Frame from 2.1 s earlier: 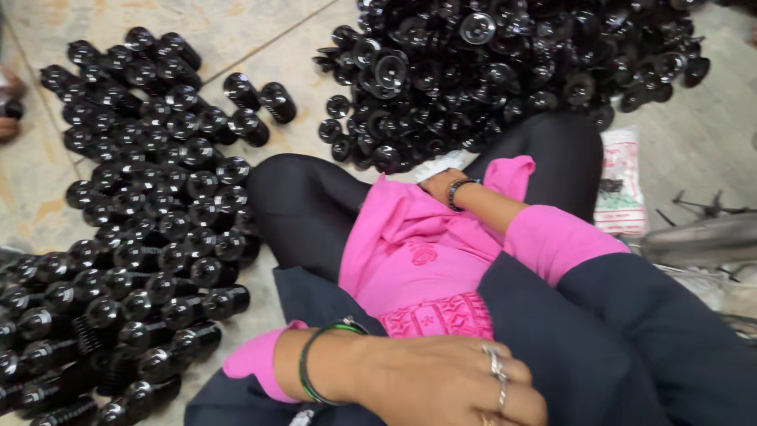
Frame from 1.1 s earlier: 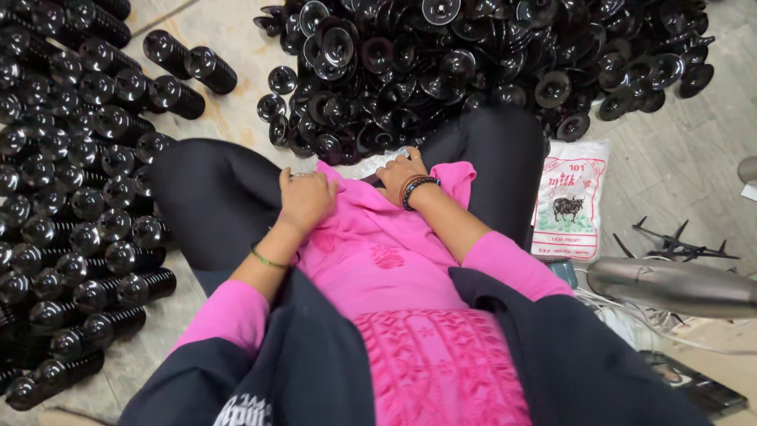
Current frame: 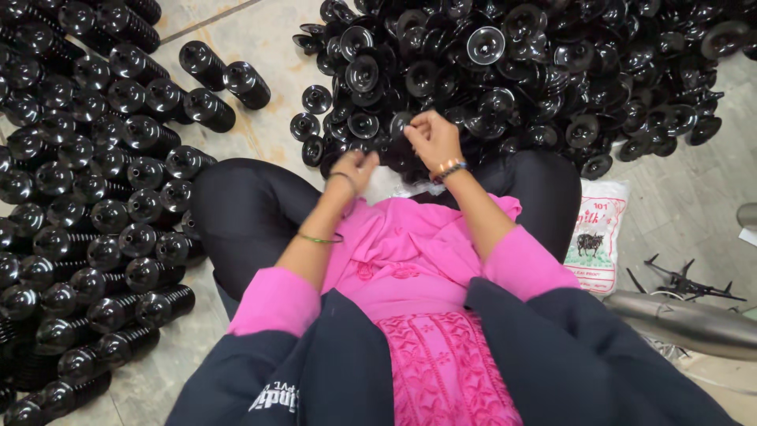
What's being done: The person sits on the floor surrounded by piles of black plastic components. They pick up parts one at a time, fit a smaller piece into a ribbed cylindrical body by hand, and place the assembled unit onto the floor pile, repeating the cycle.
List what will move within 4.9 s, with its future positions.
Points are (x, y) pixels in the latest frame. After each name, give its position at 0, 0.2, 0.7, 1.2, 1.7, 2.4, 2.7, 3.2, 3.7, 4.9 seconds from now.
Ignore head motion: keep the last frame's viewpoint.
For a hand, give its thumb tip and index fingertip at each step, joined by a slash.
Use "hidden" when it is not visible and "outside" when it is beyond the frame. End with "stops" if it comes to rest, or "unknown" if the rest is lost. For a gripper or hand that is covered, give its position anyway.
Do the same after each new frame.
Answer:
ribbed stack of black discs: hidden hidden (348, 150) (380, 162) (378, 162) (373, 164) (354, 151) (374, 164) (357, 145) (374, 164)
left hand: (382, 163)/(370, 155) (359, 139)/(364, 144) (333, 117)/(356, 125) (390, 146)/(385, 142) (378, 131)/(382, 143) (371, 131)/(381, 139) (366, 122)/(357, 116) (383, 140)/(387, 142) (376, 137)/(366, 126) (377, 147)/(379, 143)
right hand: (404, 130)/(410, 124) (380, 163)/(378, 155) (377, 155)/(375, 150) (395, 166)/(396, 161) (397, 153)/(401, 145) (383, 159)/(378, 151) (381, 165)/(382, 156) (387, 161)/(384, 142) (402, 157)/(406, 146) (394, 164)/(388, 151)

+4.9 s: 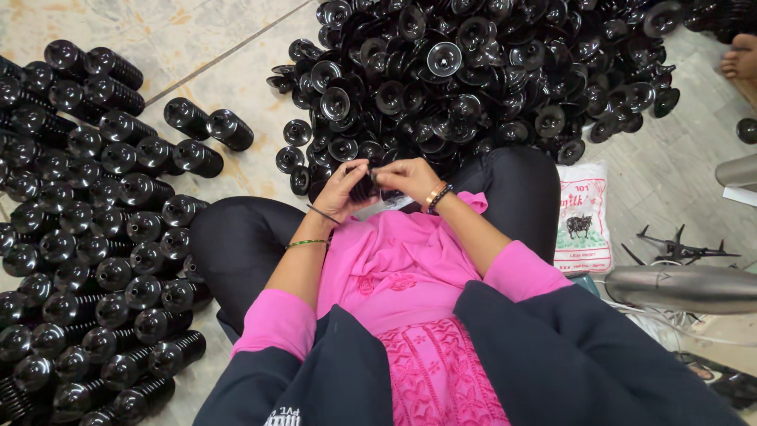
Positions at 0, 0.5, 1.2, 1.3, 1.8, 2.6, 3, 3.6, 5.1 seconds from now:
ribbed stack of black discs: (362, 185) (365, 178) (355, 181) (362, 181) (329, 164) (361, 177) (358, 172) (362, 176) (358, 168)
left hand: (361, 167)/(364, 163) (380, 182)/(367, 162) (350, 154)/(355, 156) (361, 159)/(363, 157) (343, 151)/(325, 149) (366, 172)/(359, 159) (368, 173)/(357, 156) (372, 177)/(359, 160) (363, 166)/(350, 152)
right hand: (381, 181)/(373, 170) (389, 166)/(388, 169) (386, 165)/(383, 157) (383, 167)/(380, 162) (359, 190)/(365, 179) (388, 168)/(381, 163) (401, 147)/(398, 146) (387, 169)/(384, 164) (393, 160)/(389, 157)

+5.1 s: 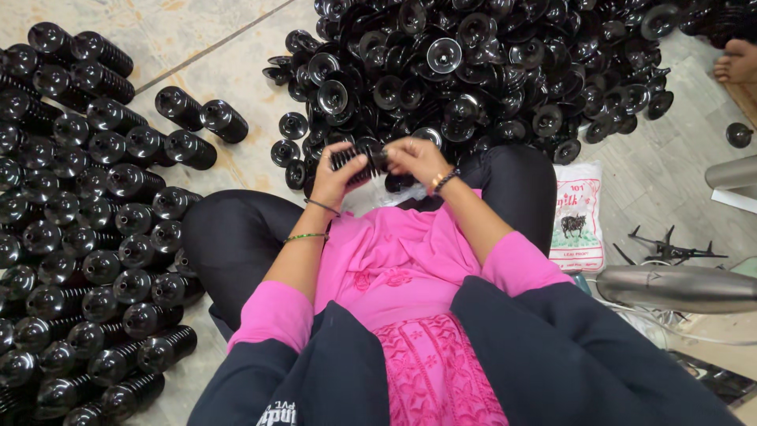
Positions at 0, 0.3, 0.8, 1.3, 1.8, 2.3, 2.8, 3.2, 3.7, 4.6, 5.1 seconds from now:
ribbed stack of black discs: (354, 163) (341, 165) (349, 173) (347, 165) (346, 167) (354, 165) (363, 168) (354, 178) (216, 155) (223, 152) (223, 152)
left hand: (359, 161)/(347, 147) (341, 153)/(328, 145) (346, 168)/(339, 158) (342, 171)/(331, 155) (340, 170)/(332, 154) (355, 173)/(341, 152) (364, 176)/(351, 153) (364, 201)/(350, 161) (226, 141)/(194, 175) (338, 153)/(320, 134) (360, 170)/(350, 167)
right hand: (389, 156)/(386, 152) (388, 174)/(385, 171) (374, 169)/(369, 160) (376, 165)/(373, 160) (376, 170)/(372, 163) (387, 166)/(382, 160) (387, 163)/(384, 158) (376, 172)/(369, 154) (394, 174)/(391, 159) (372, 165)/(356, 155) (423, 137)/(432, 114)

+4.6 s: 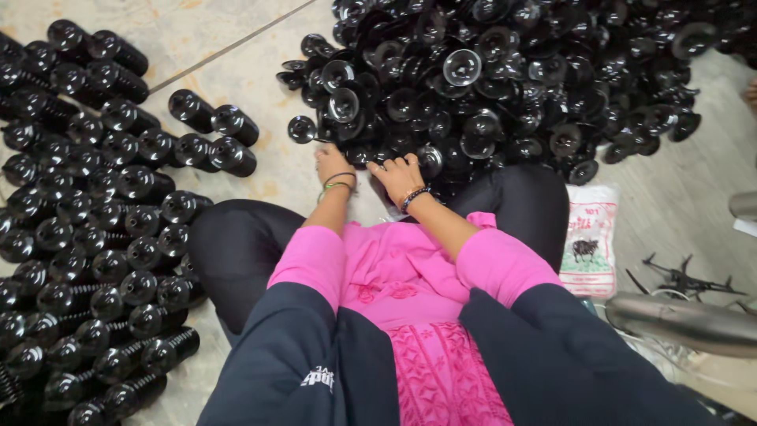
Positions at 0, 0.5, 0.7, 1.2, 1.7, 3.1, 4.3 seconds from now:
ribbed stack of black discs: hidden hidden (362, 187) (344, 183) (363, 189) (369, 185) (357, 171)
left hand: (349, 157)/(332, 137) (370, 176)/(360, 172) (354, 175)/(363, 170) (327, 147)/(349, 156) (355, 158)/(367, 162) (367, 165)/(368, 163) (370, 169)/(362, 156)
right hand: (383, 172)/(367, 160) (435, 147)/(446, 124) (385, 177)/(383, 161) (382, 170)/(388, 163) (370, 190)/(363, 178) (378, 186)/(375, 172) (376, 171)/(372, 168)

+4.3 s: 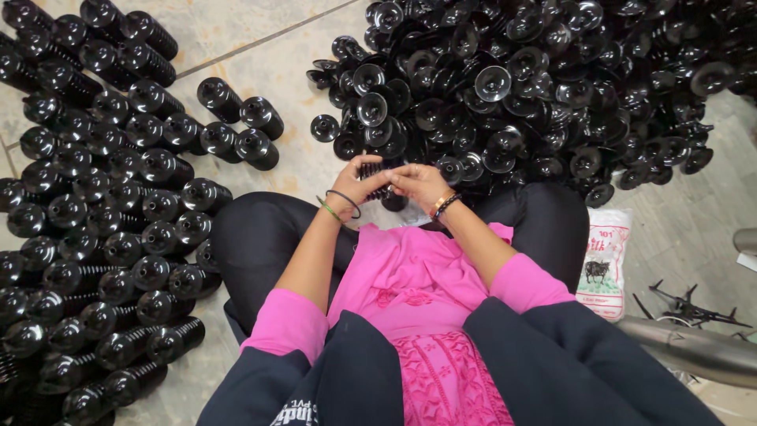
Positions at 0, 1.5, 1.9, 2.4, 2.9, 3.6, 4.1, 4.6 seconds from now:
ribbed stack of black discs: (373, 175) (349, 167) (309, 173) (338, 165) (378, 177) (356, 171) (366, 175) (353, 170)
glossy black plastic disc: (325, 128) (325, 128) (294, 112) hidden hidden hidden hidden hidden
left hand: (387, 174)/(379, 160) (361, 163)/(346, 148) (307, 154)/(291, 155) (335, 148)/(324, 149) (391, 181)/(381, 162) (364, 150)/(358, 149) (376, 168)/(367, 154) (363, 155)/(352, 150)
right hand: (391, 176)/(387, 173) (369, 154)/(364, 155) (291, 120)/(286, 108) (371, 202)/(371, 200) (400, 178)/(396, 178) (408, 156)/(412, 139) (393, 171)/(388, 154) (391, 184)/(388, 175)

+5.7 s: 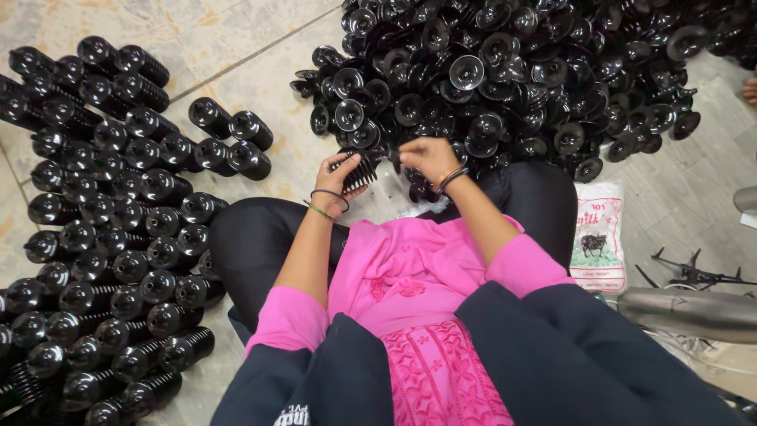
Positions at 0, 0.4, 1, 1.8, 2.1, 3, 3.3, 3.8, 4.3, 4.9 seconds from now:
ribbed stack of black discs: (250, 161) (250, 161) (250, 161) (250, 161) (225, 165) (173, 226) (171, 222) hidden hidden hidden
ribbed stack of black discs: (355, 174) (364, 173) (370, 198) (272, 166) (254, 167) (224, 199) (211, 212) (170, 179) stops
ribbed stack of black discs: (251, 130) (251, 130) (251, 130) (251, 130) (232, 133) (175, 109) stops
ribbed stack of black discs: (211, 117) (211, 117) (211, 117) (211, 117) (208, 116) (135, 88) stops
glossy black plastic disc: hidden hidden hidden hidden hidden hidden hidden hidden (371, 139) (421, 146)
left hand: (357, 157)/(345, 155) (364, 163)/(354, 156) (366, 176)/(360, 166) (303, 162)/(304, 134) (270, 165)/(268, 131) (251, 227)/(248, 193) (271, 267)/(276, 236) (164, 224)/(155, 211) (249, 186)/(219, 179) (375, 182)/(370, 177)
right hand: (399, 159)/(397, 149) (394, 161)/(391, 156) (372, 191)/(372, 183) (399, 192)/(398, 179) (411, 195)/(409, 185) (415, 204)/(413, 198) (400, 204)/(398, 197) (414, 199)/(413, 194) (379, 163)/(368, 149) (409, 154)/(410, 149)

